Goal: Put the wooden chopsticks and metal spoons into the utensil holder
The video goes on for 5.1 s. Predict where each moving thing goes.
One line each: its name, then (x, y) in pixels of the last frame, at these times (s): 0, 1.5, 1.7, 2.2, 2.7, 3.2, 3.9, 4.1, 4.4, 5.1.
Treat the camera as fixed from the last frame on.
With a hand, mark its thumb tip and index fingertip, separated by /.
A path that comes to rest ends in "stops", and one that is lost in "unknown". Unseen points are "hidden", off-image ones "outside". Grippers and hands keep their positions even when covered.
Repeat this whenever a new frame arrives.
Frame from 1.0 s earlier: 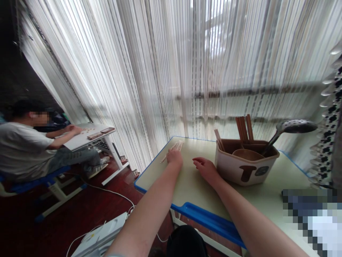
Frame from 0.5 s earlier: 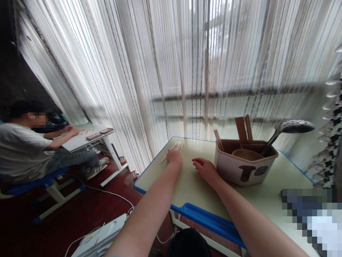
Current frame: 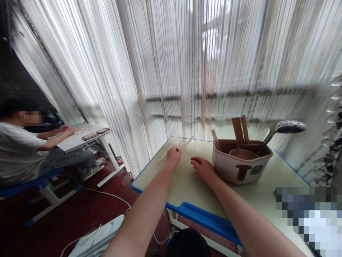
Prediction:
wrapped pale wooden chopsticks: (185, 144) (186, 143) (187, 143) (186, 151) (192, 132) (215, 122) (218, 119) (218, 119) (217, 118) (217, 133)
left hand: (182, 150)/(182, 152) (189, 152)/(189, 152) (189, 152)/(190, 151) (186, 147)/(185, 146) (193, 136)/(193, 135) (213, 110)/(213, 110) (224, 113)/(219, 111) (222, 112)/(218, 111) (222, 111)/(220, 109) (221, 118)/(219, 119)
right hand: (192, 161)/(190, 159) (192, 160)/(192, 161) (192, 161)/(192, 163) (191, 167)/(190, 169) (200, 154)/(199, 155) (220, 143)/(218, 145) (223, 139)/(220, 138) (222, 140)/(220, 138) (224, 139)/(220, 137) (220, 143)/(218, 143)

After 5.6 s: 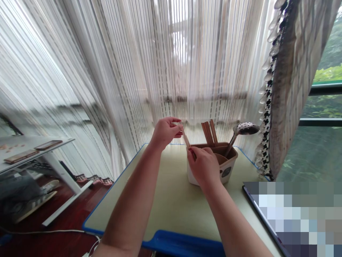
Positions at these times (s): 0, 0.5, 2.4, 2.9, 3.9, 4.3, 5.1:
wrapped pale wooden chopsticks: hidden hidden hidden (147, 164) (159, 164) (178, 140) (195, 126)
left hand: (187, 125)/(183, 122) (188, 133)/(186, 134) (141, 174)/(143, 172) (140, 169)/(142, 168) (152, 153)/(156, 152) (173, 126)/(174, 126) (195, 111)/(191, 110)
right hand: (191, 152)/(189, 151) (190, 152)/(189, 152) (157, 178)/(156, 173) (159, 175)/(158, 172) (163, 170)/(160, 166) (180, 154)/(177, 149) (197, 141)/(196, 137)

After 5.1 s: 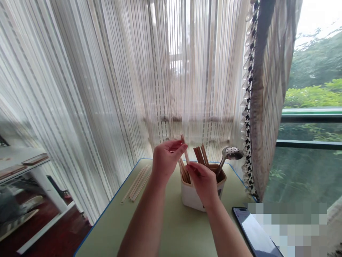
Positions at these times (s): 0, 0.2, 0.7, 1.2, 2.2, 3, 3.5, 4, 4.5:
wrapped pale wooden chopsticks: (186, 156) (186, 153) (183, 155) (182, 165) (182, 168) (182, 168) hidden hidden hidden
left hand: (186, 145)/(183, 142) (186, 144)/(185, 141) (181, 145)/(182, 142) (185, 150)/(185, 148) (178, 162)/(179, 163) (176, 157)/(173, 153) (129, 180)/(129, 175) (135, 198)/(136, 193) (134, 196)/(136, 193)
right hand: (189, 168)/(188, 164) (187, 167)/(187, 162) (186, 168)/(184, 164) (184, 171)/(182, 170) (184, 175)/(181, 177) (183, 173)/(181, 173) (143, 194)/(143, 191) (145, 197)/(145, 193) (149, 195)/(151, 188)

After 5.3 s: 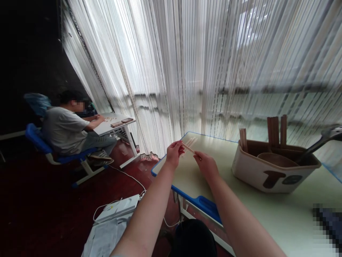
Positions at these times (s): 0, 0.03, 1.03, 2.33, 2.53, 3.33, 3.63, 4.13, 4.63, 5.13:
wrapped pale wooden chopsticks: (190, 149) (189, 149) (199, 140) (250, 125) (248, 128) (246, 135) (247, 136) (244, 136) (246, 137) hidden
left hand: (180, 141)/(182, 141) (179, 141)/(182, 141) (197, 128)/(197, 126) (258, 106)/(254, 105) (255, 111)/(251, 110) (244, 124)/(244, 125) (246, 125)/(245, 127) (244, 123)/(243, 124) (250, 123)/(248, 125) (223, 109)/(219, 112)
right hand: (196, 156)/(193, 152) (196, 156)/(193, 152) (200, 149)/(196, 148) (249, 137)/(244, 134) (248, 138)/(244, 135) (247, 143)/(244, 144) (251, 140)/(250, 138) (251, 140)/(244, 137) (252, 140)/(247, 139) (241, 139)/(237, 133)

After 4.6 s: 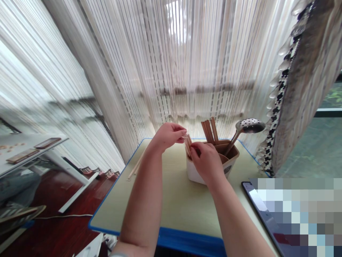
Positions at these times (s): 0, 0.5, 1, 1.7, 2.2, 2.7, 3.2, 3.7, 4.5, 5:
wrapped pale wooden chopsticks: hidden hidden hidden hidden hidden (153, 152) (158, 166) (154, 164) (157, 161) (197, 133)
left hand: (189, 132)/(188, 133) (157, 123)/(157, 124) (145, 166)/(147, 165) (146, 171)/(148, 166) unknown
right hand: (194, 148)/(190, 147) (181, 157)/(178, 149) (157, 173)/(156, 170) (165, 167)/(162, 169) (163, 167)/(160, 171) (164, 169)/(161, 167) (167, 169)/(163, 161) (162, 172)/(159, 169) (159, 175)/(155, 168) (198, 153)/(196, 146)

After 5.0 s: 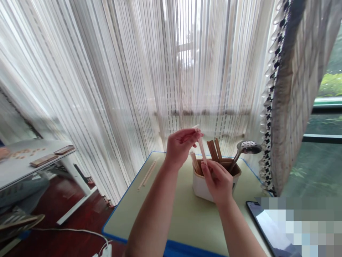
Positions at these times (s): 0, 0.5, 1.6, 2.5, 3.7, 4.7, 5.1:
wrapped pale wooden chopsticks: (203, 151) (199, 151) (205, 169) stops
left hand: (198, 135)/(198, 131) (200, 135)/(199, 133) (209, 159)/(210, 155) (206, 160)/(204, 159) (152, 178)/(153, 173) (156, 181)/(152, 180) (153, 183)/(153, 180)
right hand: (204, 168)/(202, 162) (205, 164)/(201, 160) (210, 171)/(207, 170) (208, 171)/(205, 170) (168, 188)/(167, 181) (170, 186)/(170, 183) (170, 187)/(170, 184)

